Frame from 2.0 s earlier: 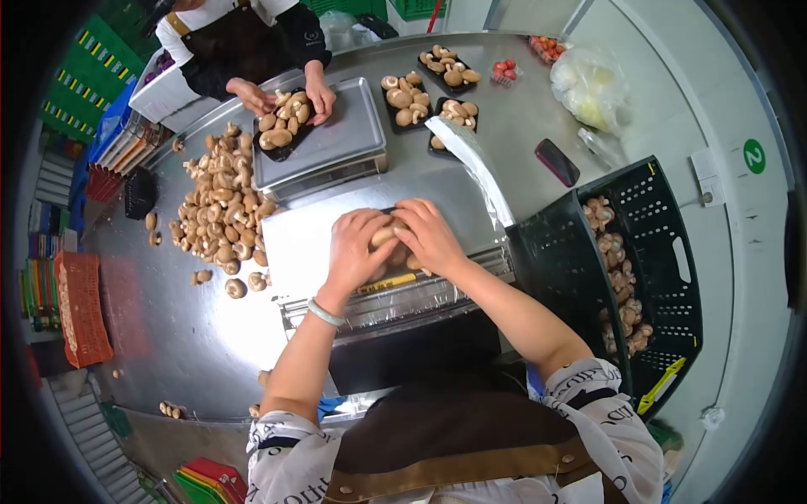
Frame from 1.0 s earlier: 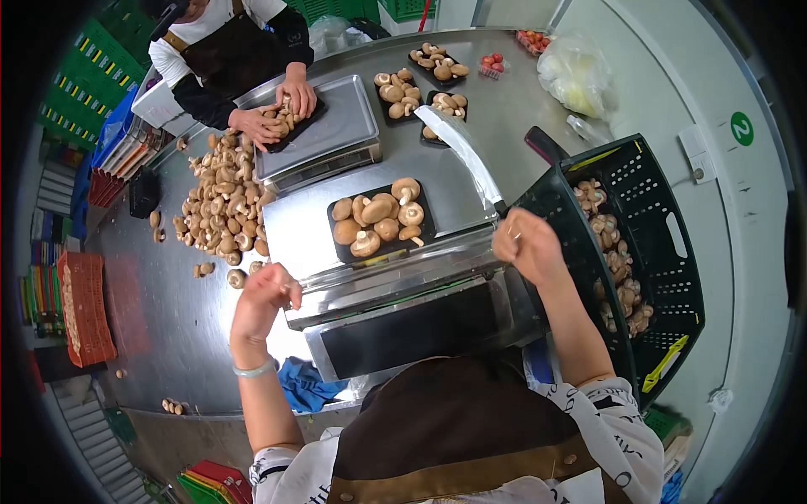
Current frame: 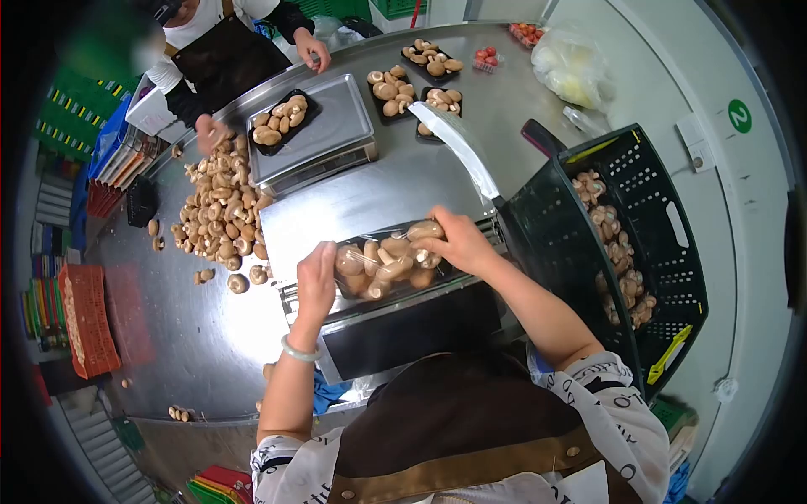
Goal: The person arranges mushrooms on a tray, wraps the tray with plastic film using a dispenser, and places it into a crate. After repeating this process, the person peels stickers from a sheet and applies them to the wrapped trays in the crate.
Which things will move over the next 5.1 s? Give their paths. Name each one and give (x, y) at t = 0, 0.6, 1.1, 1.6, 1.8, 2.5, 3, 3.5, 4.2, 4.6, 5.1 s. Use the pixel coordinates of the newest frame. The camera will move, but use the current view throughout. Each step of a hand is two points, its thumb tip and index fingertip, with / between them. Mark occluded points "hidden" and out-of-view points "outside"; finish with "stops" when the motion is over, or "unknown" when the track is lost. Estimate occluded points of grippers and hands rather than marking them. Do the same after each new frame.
black tray of mushrooms: (388, 262) (425, 338) (450, 352) (489, 398) (516, 442) (640, 201) (591, 193) (593, 186) stops
black tray of mushrooms: (281, 121) (281, 121) (281, 121) (281, 121) (281, 121) (281, 121) (281, 121) (361, 207) (374, 224) stops
clear plastic film: (388, 265) (423, 336) (450, 349) (410, 271) (410, 271) (410, 271) (410, 271) (410, 271) (392, 277) (387, 260) (376, 231)
left hand: (331, 243)/(334, 262) (378, 323)/(374, 326) (371, 334)/(367, 330) (461, 358)/(465, 342) (492, 419)/(504, 402) (502, 292)/(497, 275) (415, 226)/(409, 217) (362, 211)/(356, 191) (315, 297)/(305, 305) (266, 266)/(272, 279) (330, 201)/(326, 203)
right hand: (414, 243)/(430, 230) (450, 310)/(463, 300) (531, 332)/(535, 329) (507, 416)/(511, 411) (516, 433)/(510, 428) (656, 203)/(649, 198) (607, 183)/(599, 189) (530, 178)/(527, 149) (468, 250)/(482, 245) (504, 197)/(502, 214) (399, 180)/(408, 176)

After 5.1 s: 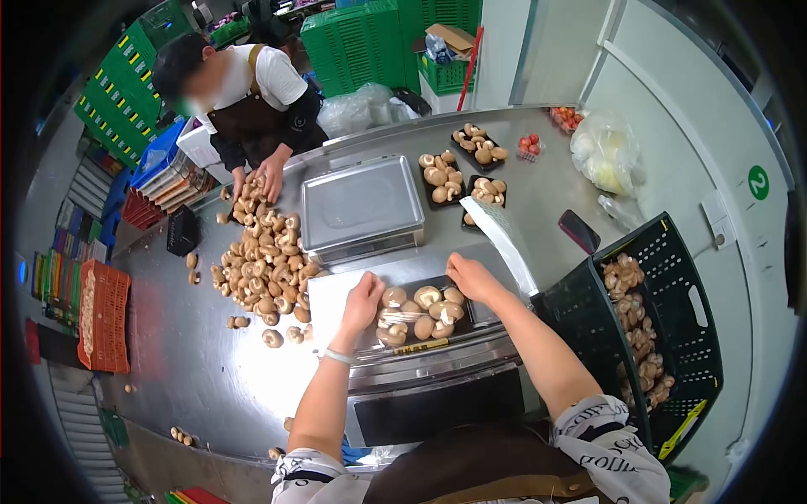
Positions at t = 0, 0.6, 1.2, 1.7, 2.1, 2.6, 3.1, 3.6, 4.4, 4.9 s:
black tray of mushrooms: (421, 315) (434, 355) (447, 413) (472, 433) (494, 430) (520, 491) (660, 314) (629, 309) hidden hidden
black tray of mushrooms: (250, 199) (250, 199) (250, 199) (250, 199) (250, 199) (250, 199) (250, 199) (250, 199) (250, 199) (277, 168)
clear plastic film: (419, 315) (431, 350) (443, 407) (467, 426) (431, 361) stops
left hand: (380, 283)/(375, 285) (383, 337)/(382, 346) (410, 398)/(402, 401) (392, 412)/(389, 411) (479, 411)/(490, 389) (560, 488)/(568, 470) (544, 388)/(546, 386) (525, 371)/(526, 369) (286, 211)/(289, 216) (308, 203)/(297, 202)
right hand: (447, 271)/(454, 268) (466, 319)/(471, 320) (482, 384)/(489, 382) (550, 411)/(553, 409) (521, 427)/(526, 423) (576, 480)/(573, 457) (684, 314)/(675, 311) (644, 307)/(637, 311) (369, 220)/(384, 186) (343, 198)/(361, 179)

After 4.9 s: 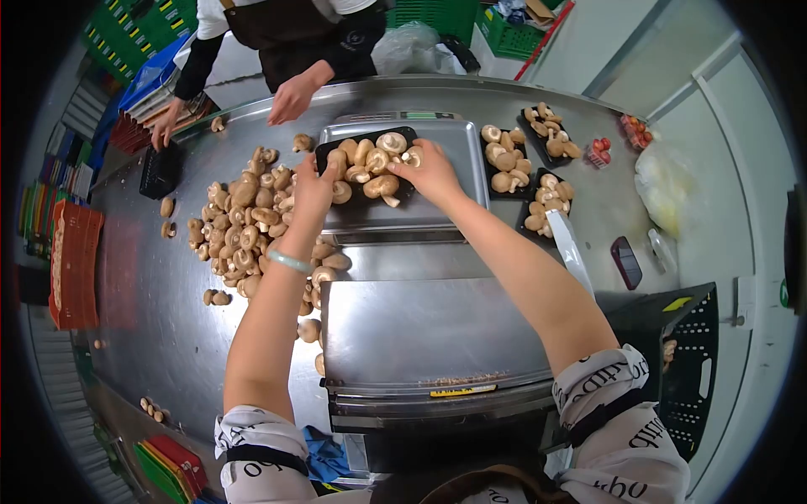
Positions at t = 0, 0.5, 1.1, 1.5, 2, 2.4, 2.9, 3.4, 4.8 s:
black tray of mushrooms: (368, 166) (461, 326) (481, 347) (469, 347) (477, 342) (472, 339) (479, 341) (492, 349) (486, 356)
left hand: (334, 163)/(315, 156) (413, 341)/(391, 306) (460, 359)/(458, 316) (458, 371)/(443, 314) (458, 346)/(454, 313) (457, 344)/(457, 314) (467, 337)/(466, 317) (475, 346)/(472, 324) (372, 407)/(355, 405)
right hand: (390, 168)/(416, 143) (502, 341)/(519, 305) (499, 396)/(513, 378) (465, 367)/(473, 353) (479, 384)/(479, 371) (485, 346)/(486, 331) (503, 332)/(505, 307) (523, 329)/(530, 305) (549, 393)/(561, 391)

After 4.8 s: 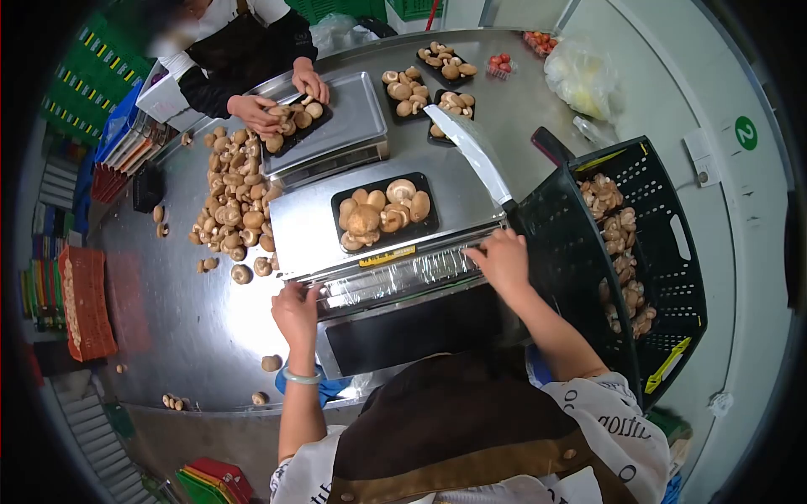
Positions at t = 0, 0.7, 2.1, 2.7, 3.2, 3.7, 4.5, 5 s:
black tray of mushrooms: (383, 213) (383, 213) (420, 333) (453, 351) (481, 404) (524, 387) (628, 268) (632, 268)
black tray of mushrooms: (293, 122) (293, 122) (293, 122) (293, 122) (293, 122) (293, 122) (293, 122) (354, 219)
clear plastic film: (395, 277) (394, 254) (418, 329) (449, 347) (408, 271) stops
left hand: (316, 288)/(302, 289) (272, 261)/(273, 271) (379, 313)/(372, 325) (371, 330)/(368, 328) (506, 381)/(512, 349) (533, 386)/(540, 377) (409, 238)/(407, 230) (344, 205)/(339, 190)
right hand: (470, 249)/(486, 249) (518, 205)/(518, 224) (449, 298)/(458, 296) (534, 335)/(539, 332) (488, 407)/(473, 403) (571, 404)/(583, 350) (645, 268)/(652, 269) (428, 210)/(427, 178)

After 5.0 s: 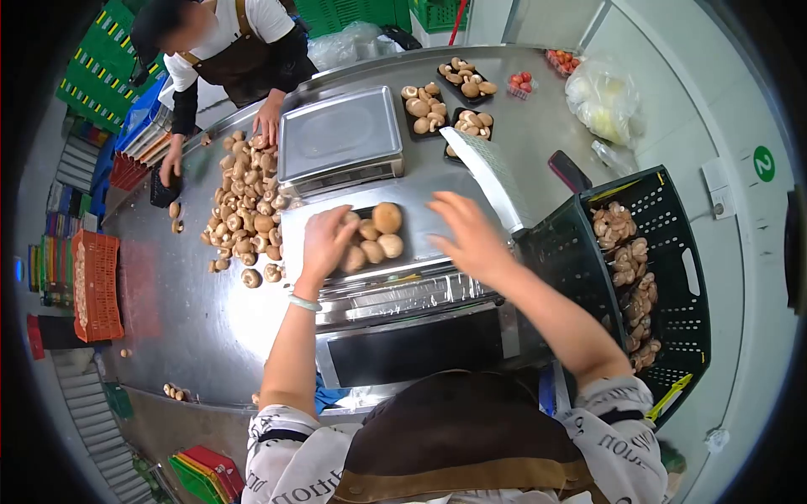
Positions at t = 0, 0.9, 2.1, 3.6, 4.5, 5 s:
black tray of mushrooms: (363, 237) (384, 240) (389, 281) (448, 380) (523, 467) (679, 346)
clear plastic film: (406, 296) (399, 296) (393, 281) (442, 372) (409, 297) (409, 297)
left hand: (353, 224)/(349, 209) (335, 299)/(329, 303) (351, 264)/(331, 228) (372, 350)/(370, 345) (518, 461)/(524, 432) (638, 334)/(643, 326)
right hand: (432, 238)/(434, 206) (455, 279)/(469, 280) (410, 277)/(424, 249) (524, 368)/(529, 364) (558, 466)/(562, 430) (698, 339)/(700, 337)

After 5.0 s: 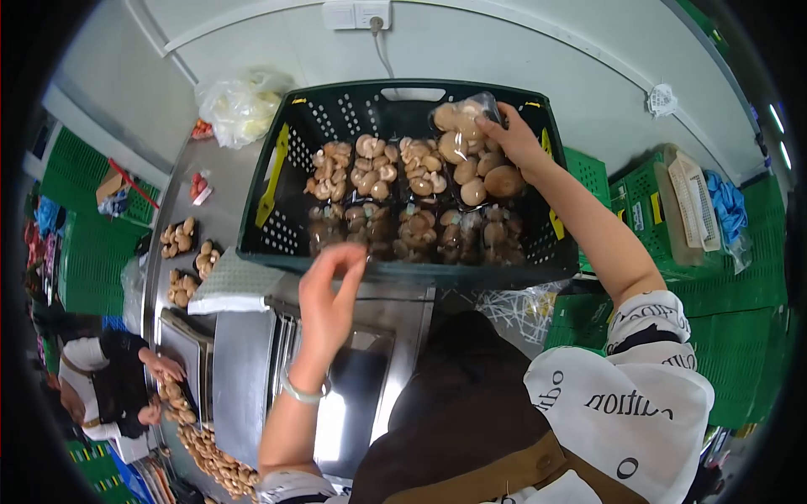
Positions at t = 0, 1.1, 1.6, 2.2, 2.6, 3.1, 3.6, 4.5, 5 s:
black tray of mushrooms: (477, 151) (451, 170) hidden hidden hidden (357, 256) stops
black tray of mushrooms: (175, 398) (175, 398) (175, 398) (180, 389) (178, 394) (232, 406) (227, 414) (233, 409) (235, 406)
left hand: (361, 266)/(357, 255) (418, 188)/(422, 168) (197, 451)/(199, 443) (177, 415)/(186, 416) (183, 418)/(176, 421) (230, 429)/(214, 427) (210, 428)/(210, 421) (236, 410)/(214, 404) (243, 409)/(217, 400)
right hand: (478, 122)/(489, 110) (437, 171)/(438, 144) (248, 256)/(234, 248) (167, 373)/(165, 358) (171, 379)/(165, 368) (238, 383)/(221, 367) (239, 421)/(216, 406) (224, 390)/(213, 384) (232, 383)/(223, 377)

